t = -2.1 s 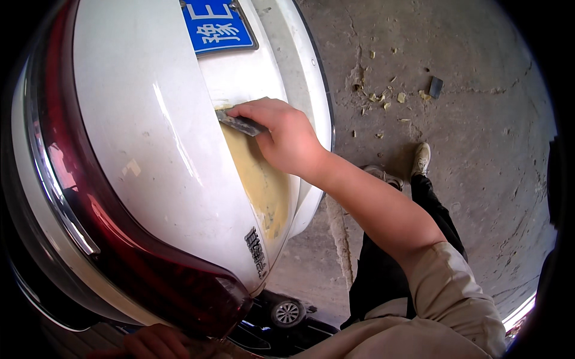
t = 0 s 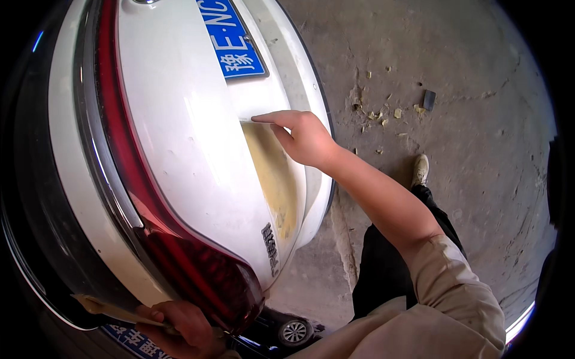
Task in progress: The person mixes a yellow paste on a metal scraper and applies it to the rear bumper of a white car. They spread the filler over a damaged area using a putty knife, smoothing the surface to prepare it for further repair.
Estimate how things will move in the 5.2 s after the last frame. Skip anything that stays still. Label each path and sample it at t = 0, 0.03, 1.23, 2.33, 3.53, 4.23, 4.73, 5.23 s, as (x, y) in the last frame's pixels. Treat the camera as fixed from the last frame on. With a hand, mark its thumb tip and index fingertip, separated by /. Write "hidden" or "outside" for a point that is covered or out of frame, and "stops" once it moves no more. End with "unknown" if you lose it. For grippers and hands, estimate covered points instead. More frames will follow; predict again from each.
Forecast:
rectangular metal scraper: (258, 122) (258, 122) (279, 188) (285, 231) (383, 325) (352, 274) (402, 224) (434, 176)
wide yellow-stained putty knife: (121, 313) (120, 312) (111, 306) (174, 319) (303, 286) (270, 324) (196, 307) (339, 295)
left hand: (134, 324)/(151, 301) (133, 324)/(151, 302) (123, 322)/(134, 287) (138, 306)/(154, 321) (280, 308)/(283, 309) (269, 353)/(290, 314) (201, 336)/(230, 309) (335, 315)/(344, 313)
right hand: (279, 129)/(261, 121) (277, 130)/(258, 122) (292, 194)/(278, 180) (296, 238)/(288, 227) (380, 311)/(380, 341) (359, 278)/(353, 265) (422, 226)/(415, 205) (445, 170)/(441, 161)

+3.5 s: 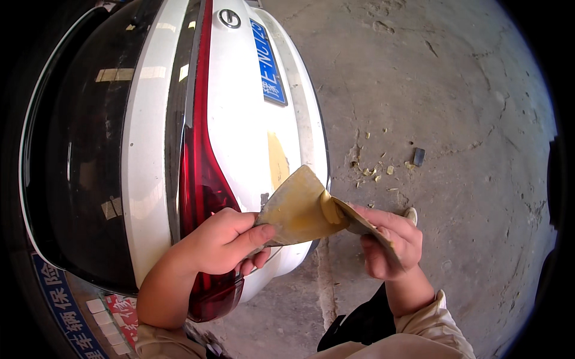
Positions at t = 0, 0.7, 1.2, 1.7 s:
rectangular metal scraper: (367, 230) (336, 231) (379, 202) (413, 194)
wide yellow-stained putty knife: (292, 213) (262, 207) (209, 169) (323, 249)
left hand: (269, 229)/(268, 249) (253, 236)/(279, 217) (196, 200)/(230, 194) (318, 269)/(328, 274)
right hand: (363, 235)/(365, 223) (342, 237)/(336, 220) (396, 199)/(389, 186) (422, 186)/(418, 182)

